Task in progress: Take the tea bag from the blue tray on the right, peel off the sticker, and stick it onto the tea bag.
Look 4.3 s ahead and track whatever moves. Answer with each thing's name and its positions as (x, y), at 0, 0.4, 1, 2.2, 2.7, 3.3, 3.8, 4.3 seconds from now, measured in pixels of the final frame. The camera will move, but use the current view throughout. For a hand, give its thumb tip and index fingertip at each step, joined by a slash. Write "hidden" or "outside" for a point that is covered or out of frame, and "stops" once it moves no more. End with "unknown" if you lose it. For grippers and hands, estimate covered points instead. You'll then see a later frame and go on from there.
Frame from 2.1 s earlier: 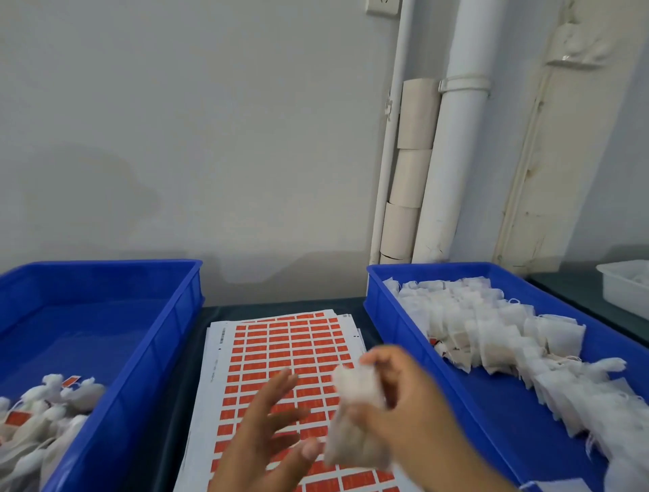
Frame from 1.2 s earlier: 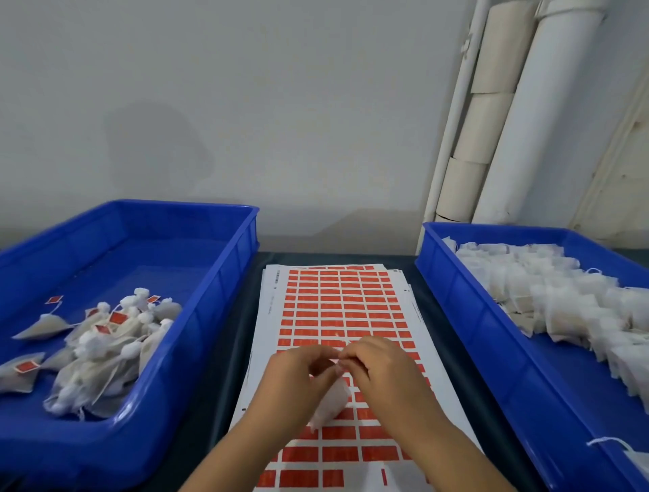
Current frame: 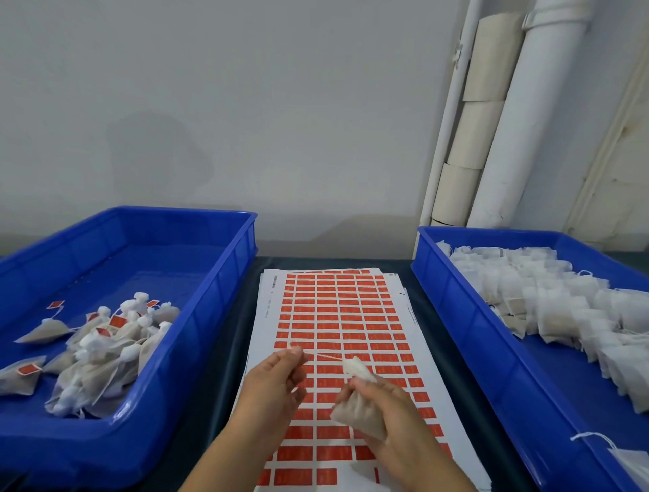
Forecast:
white drawstring tea bag: (359, 404) (357, 397) (352, 410) (357, 387) (360, 431) (386, 437) (377, 466) (353, 478)
left hand: (299, 349)/(313, 357) (346, 400)/(346, 406) (348, 386)/(353, 391) (351, 383)/(340, 370) (343, 394)/(358, 385) (336, 363)/(339, 368) (349, 396)/(345, 386) (337, 475)/(330, 441)
right hand: (347, 383)/(339, 381) (336, 378)/(328, 376) (327, 402)/(319, 401) (347, 376)/(345, 375) (345, 393)/(330, 387) (369, 410)/(360, 387) (378, 399)/(364, 420) (341, 479)/(329, 447)

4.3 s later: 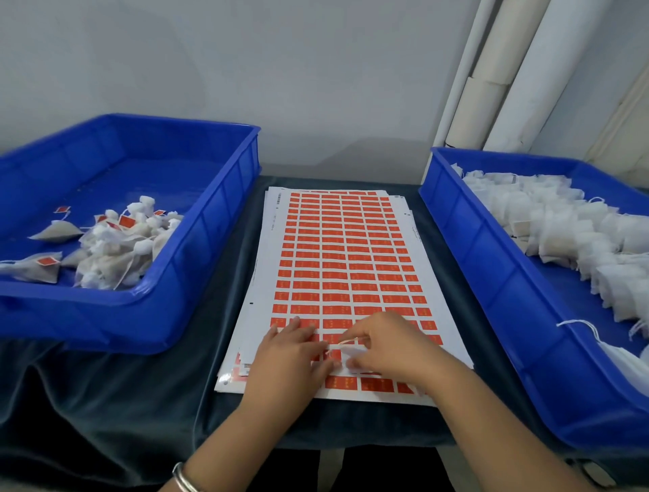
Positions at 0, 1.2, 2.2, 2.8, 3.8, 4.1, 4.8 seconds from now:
white drawstring tea bag: (353, 357) (357, 362) hidden (397, 404) (374, 363) stops
sheet of red stickers: (343, 266) (342, 266) (344, 267) (343, 261) (341, 253) stops
left hand: (339, 353)/(333, 330) (344, 350)/(346, 334) (334, 354)/(339, 338) (334, 319)/(329, 318) (341, 305)/(335, 295) (340, 303)/(338, 292) (332, 296)/(336, 309)
right hand: (342, 357)/(332, 334) (339, 360)/(332, 342) (338, 349)/(333, 345) (347, 336)/(367, 346) (342, 297)/(335, 291) (336, 302)/(334, 298) (337, 301)/(336, 298)

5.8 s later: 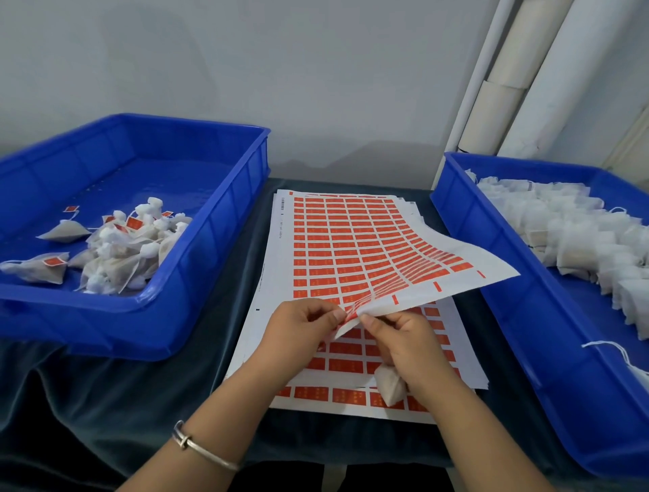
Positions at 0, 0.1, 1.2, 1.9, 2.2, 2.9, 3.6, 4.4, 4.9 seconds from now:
white drawstring tea bag: (389, 383) (390, 385) (388, 382) (396, 393) (403, 407) (345, 369) (343, 359) (359, 369) (363, 366)
small red sticker: (347, 313) (348, 315) (349, 319) (316, 317) (313, 307) (348, 290) (358, 300) (375, 303) (376, 304)
left hand: (344, 305)/(349, 317) (350, 316)/(350, 319) (357, 323)/(355, 318) (306, 294)/(317, 300) (296, 291)/(307, 296) (335, 287)/(349, 289) (340, 290)/(353, 293) (354, 313)/(376, 303) (369, 301)/(378, 302)
right hand: (357, 314)/(352, 308) (358, 312)/(352, 308) (354, 322)/(354, 312) (375, 333)/(362, 325) (398, 343)/(387, 321) (341, 307)/(345, 308) (355, 279)/(357, 278) (362, 275)/(365, 278) (363, 272)/(365, 273)

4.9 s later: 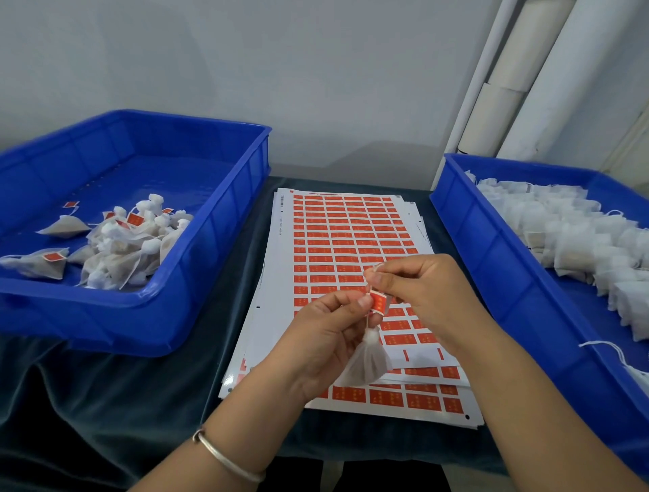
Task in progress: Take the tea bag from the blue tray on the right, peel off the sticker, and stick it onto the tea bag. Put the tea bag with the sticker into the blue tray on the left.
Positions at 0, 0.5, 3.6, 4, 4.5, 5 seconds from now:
white drawstring tea bag: (365, 362) (344, 338) (186, 213) stops
white drawstring tea bag: (639, 380) (639, 380) outside outside (552, 294) (339, 344)
small red sticker: (377, 302) (367, 295) hidden hidden hidden hidden
left hand: (371, 299)/(379, 300) (366, 288)/(354, 285) unknown
right hand: (365, 271)/(367, 271) (364, 282)/(369, 245) (590, 341)/(587, 331) (622, 312)/(619, 325) (522, 174)/(511, 183) (383, 239)/(372, 243)

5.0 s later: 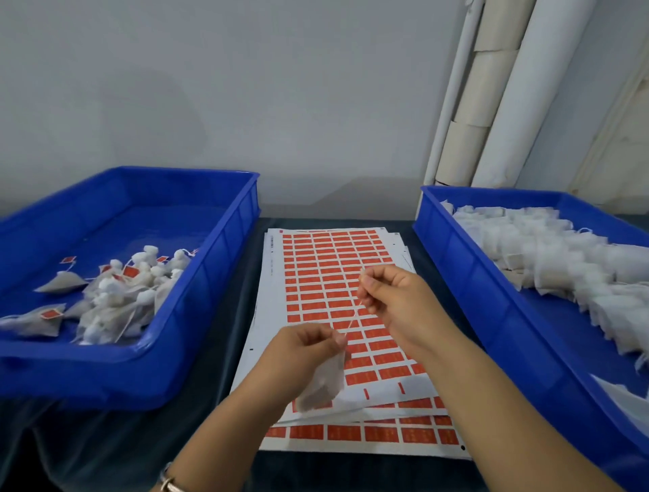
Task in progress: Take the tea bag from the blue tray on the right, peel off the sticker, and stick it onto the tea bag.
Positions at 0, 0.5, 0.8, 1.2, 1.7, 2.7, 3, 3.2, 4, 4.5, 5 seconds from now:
white drawstring tea bag: (324, 381) (345, 367) (343, 371) (362, 362) (356, 351) (344, 362) (341, 361) (342, 361) (374, 364) (376, 370) (384, 388)
left hand: (345, 336)/(352, 345) (323, 326)/(333, 333) (311, 313)/(324, 321) (297, 321)/(311, 324) (352, 379)/(369, 373) (324, 327)/(329, 336) (330, 324)/(333, 330) (330, 323)/(336, 329) (355, 342)/(365, 335) (351, 338)/(351, 333) (327, 304)/(328, 298)
right hand: (363, 275)/(353, 280) (340, 311)/(327, 320) (322, 349)/(322, 365) (350, 342)/(340, 337) (336, 341)/(337, 348) (327, 356)/(328, 344) (326, 368)/(333, 350) (337, 368)/(337, 346) (356, 338)/(342, 339) (357, 346)/(349, 340) (353, 367)/(343, 345)

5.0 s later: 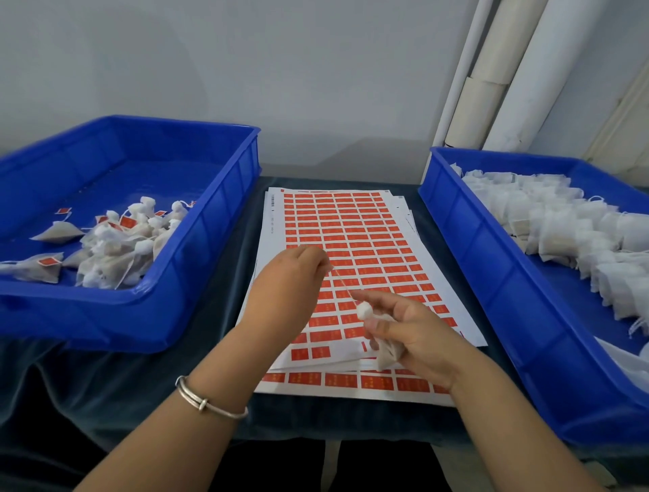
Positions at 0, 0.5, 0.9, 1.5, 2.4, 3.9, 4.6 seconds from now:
white drawstring tea bag: (383, 340) (388, 385) (393, 426) (349, 400) (342, 377) (349, 373) (342, 366)
left hand: (329, 258)/(330, 253) (337, 340)/(324, 312) (327, 337)/(324, 325) (332, 334)/(326, 305) (324, 324)/(318, 323) (333, 316)/(329, 306) (323, 309)/(324, 304)
right hand: (353, 319)/(344, 298) (366, 310)/(357, 324) (347, 351)/(357, 368) (329, 318)/(320, 324) (325, 314)/(316, 310) (333, 304)/(323, 310) (328, 312)/(323, 304)

